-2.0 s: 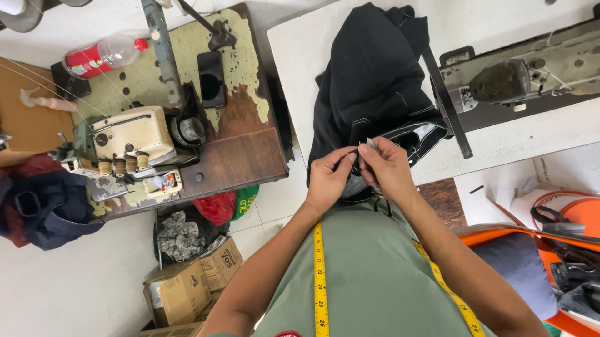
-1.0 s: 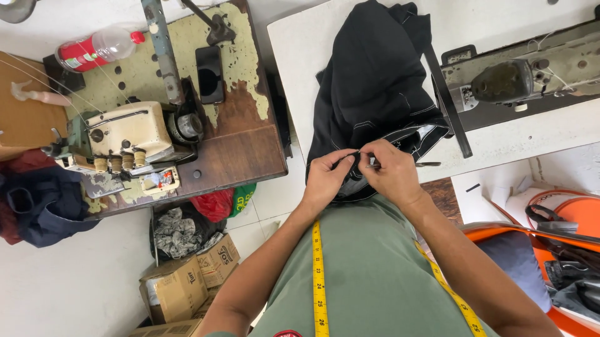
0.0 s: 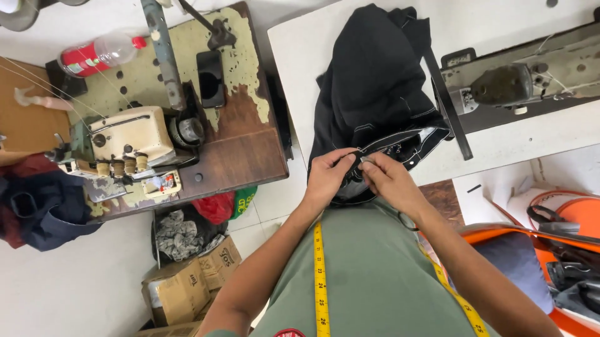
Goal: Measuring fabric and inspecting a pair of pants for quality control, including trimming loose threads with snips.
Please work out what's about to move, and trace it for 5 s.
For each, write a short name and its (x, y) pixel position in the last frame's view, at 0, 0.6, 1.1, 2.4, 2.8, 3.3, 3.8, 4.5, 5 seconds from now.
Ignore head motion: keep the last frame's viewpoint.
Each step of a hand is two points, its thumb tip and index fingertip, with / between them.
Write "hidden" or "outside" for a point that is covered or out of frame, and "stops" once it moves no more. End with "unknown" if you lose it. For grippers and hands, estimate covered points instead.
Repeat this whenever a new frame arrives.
metal thread snips: (375, 175) (378, 165) (378, 161) (379, 160) (395, 159) (390, 161) (394, 167) (393, 161) (384, 164)
left hand: (352, 155)/(358, 148) (352, 158)/(358, 150) (355, 165)/(361, 155) (356, 166)/(362, 156) (351, 164)/(358, 155) (349, 160)/(356, 153) (353, 158)/(361, 153) (360, 166)/(363, 164) (348, 158)/(352, 157)
right hand: (368, 164)/(361, 174) (363, 161)/(359, 164) (362, 158)/(361, 166) (364, 157)/(365, 164) (377, 154)/(378, 142) (373, 155)/(367, 150) (372, 162)/(368, 166) (365, 148)/(365, 163) (357, 163)/(360, 158)

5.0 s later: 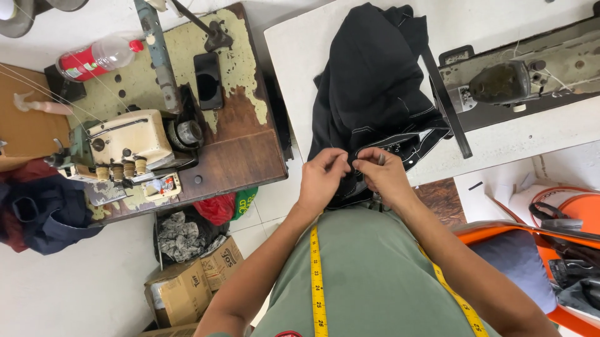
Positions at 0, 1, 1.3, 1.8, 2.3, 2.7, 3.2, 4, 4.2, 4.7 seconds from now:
metal thread snips: (382, 164) (381, 166) (379, 170) (378, 168) (385, 173) (388, 170) (384, 169) (398, 152) (387, 190) (374, 166)
left hand: (346, 158)/(349, 157) (352, 156)/(356, 154) (352, 160)/(355, 157) (349, 146)/(349, 146) (322, 143)/(320, 140) (343, 158)/(346, 144) (353, 161)/(358, 153) (348, 163)/(354, 155) (350, 159)/(356, 149) (349, 166)/(357, 154)
right hand: (355, 163)/(357, 158) (359, 164)/(359, 154) (358, 167)/(357, 156) (362, 165)/(361, 157) (368, 172)/(363, 170) (374, 141)/(369, 143) (365, 159)/(362, 154) (383, 151)/(379, 149) (375, 158)/(365, 166) (364, 167)/(359, 171)

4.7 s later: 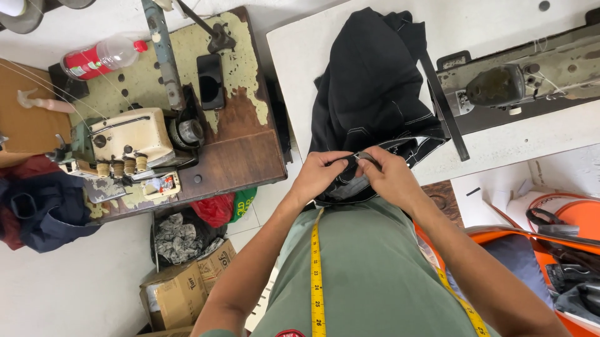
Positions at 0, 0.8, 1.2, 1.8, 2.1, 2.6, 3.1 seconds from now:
metal thread snips: (373, 163) (388, 178) (387, 149) (399, 146) (394, 148) (380, 164) hidden
left hand: (348, 163)/(356, 152) (352, 154)/(354, 146) (370, 157)/(368, 139) (357, 140)/(358, 133) (369, 119)/(372, 124) (359, 123)/(359, 133) (350, 186)/(344, 179)
right hand: (363, 164)/(358, 169) (382, 140)/(379, 149) (373, 140)/(376, 151) (387, 121)/(386, 133) (377, 131)/(379, 141) (365, 133)/(364, 144) (360, 160)/(361, 172)

